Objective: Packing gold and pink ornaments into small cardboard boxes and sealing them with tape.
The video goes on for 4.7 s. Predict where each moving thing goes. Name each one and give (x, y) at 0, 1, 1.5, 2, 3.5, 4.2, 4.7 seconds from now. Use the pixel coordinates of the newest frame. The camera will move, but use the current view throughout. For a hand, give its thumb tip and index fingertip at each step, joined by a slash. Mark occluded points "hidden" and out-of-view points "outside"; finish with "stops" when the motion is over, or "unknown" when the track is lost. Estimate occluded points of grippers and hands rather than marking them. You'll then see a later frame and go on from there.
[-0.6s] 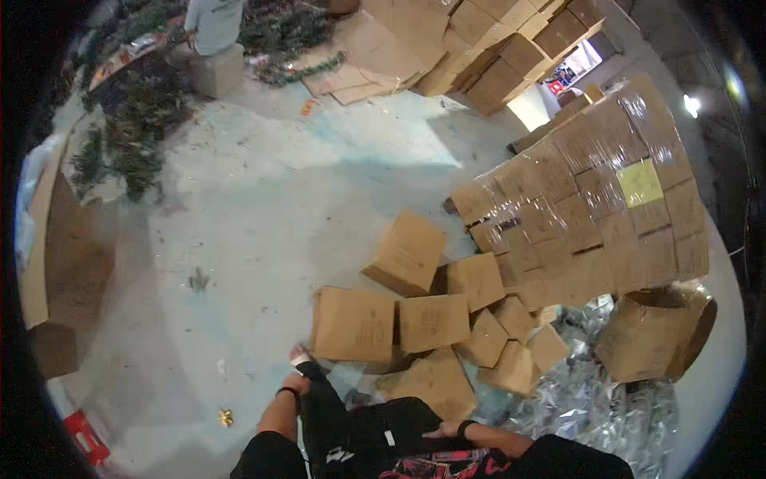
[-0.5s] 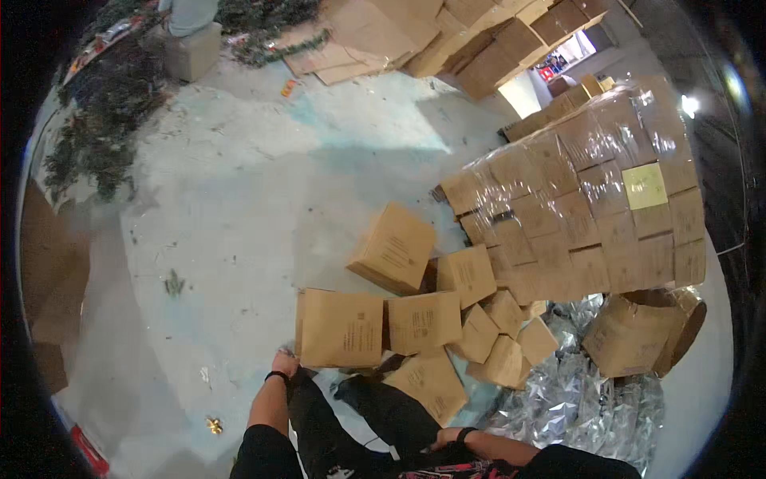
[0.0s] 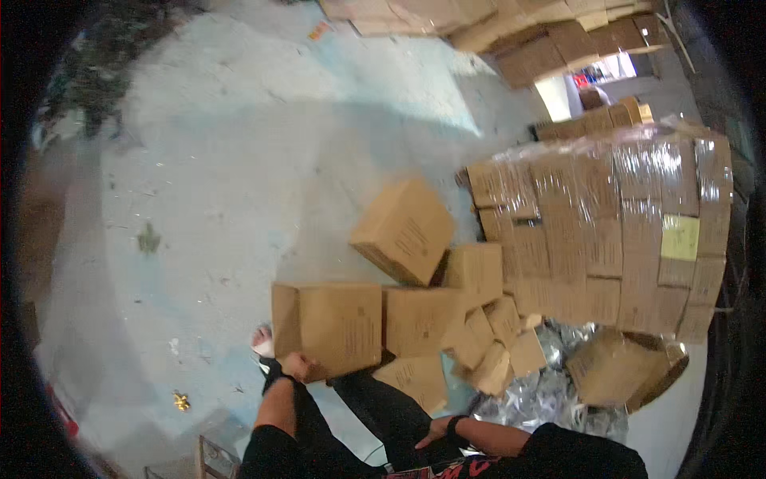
small brown cardboard box: (328, 329) outside outside outside outside outside outside
left hand: (314, 363)/(306, 363) outside (389, 478)/(389, 473) outside unknown
right hand: (420, 453)/(434, 444) (310, 343)/(301, 340) (251, 402)/(243, 391) outside outside outside outside

